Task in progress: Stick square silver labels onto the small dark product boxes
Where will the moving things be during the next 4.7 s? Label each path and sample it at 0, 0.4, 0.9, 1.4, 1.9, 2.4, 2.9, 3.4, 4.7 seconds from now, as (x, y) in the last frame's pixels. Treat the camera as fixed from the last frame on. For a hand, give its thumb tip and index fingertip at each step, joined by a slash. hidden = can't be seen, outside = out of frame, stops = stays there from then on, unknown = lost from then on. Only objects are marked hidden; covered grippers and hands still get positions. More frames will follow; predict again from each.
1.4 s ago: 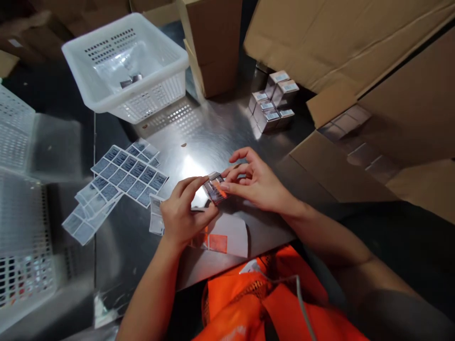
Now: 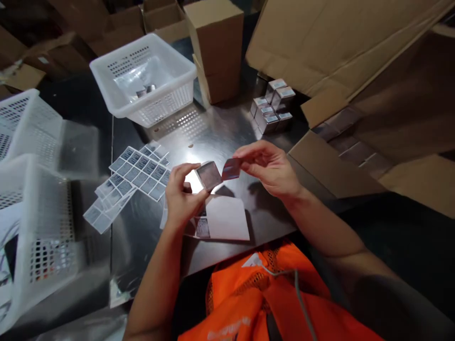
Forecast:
small dark product box: (209, 175) (222, 182) (222, 182) (222, 182) (223, 186) (380, 138) hidden hidden hidden
small dark product box: (284, 99) (284, 99) (284, 99) (284, 99) (284, 99) (284, 99) (284, 99) (284, 99) (209, 174)
square silver label: (231, 169) (222, 185) (222, 185) (222, 185) (222, 188) (376, 132) hidden hidden hidden
white backing sheet with silver labels: (219, 220) (219, 220) (219, 220) (219, 220) (219, 220) (219, 220) (219, 212) (205, 211) (219, 237)
left hand: (208, 185)/(197, 166) (221, 190)/(210, 171) (217, 191)/(210, 173) (216, 191)/(210, 172) (221, 193)/(211, 175) (215, 193)/(208, 175) (184, 178)/(189, 169) (180, 171)/(183, 167) (207, 188)/(192, 165)
right hand: (238, 167)/(239, 158) (227, 178)/(235, 150) (227, 178)/(237, 153) (228, 177)/(238, 153) (223, 186)/(230, 152) (377, 149)/(389, 122) (244, 195)/(246, 156) (205, 200)/(205, 199) (219, 193)/(235, 174)

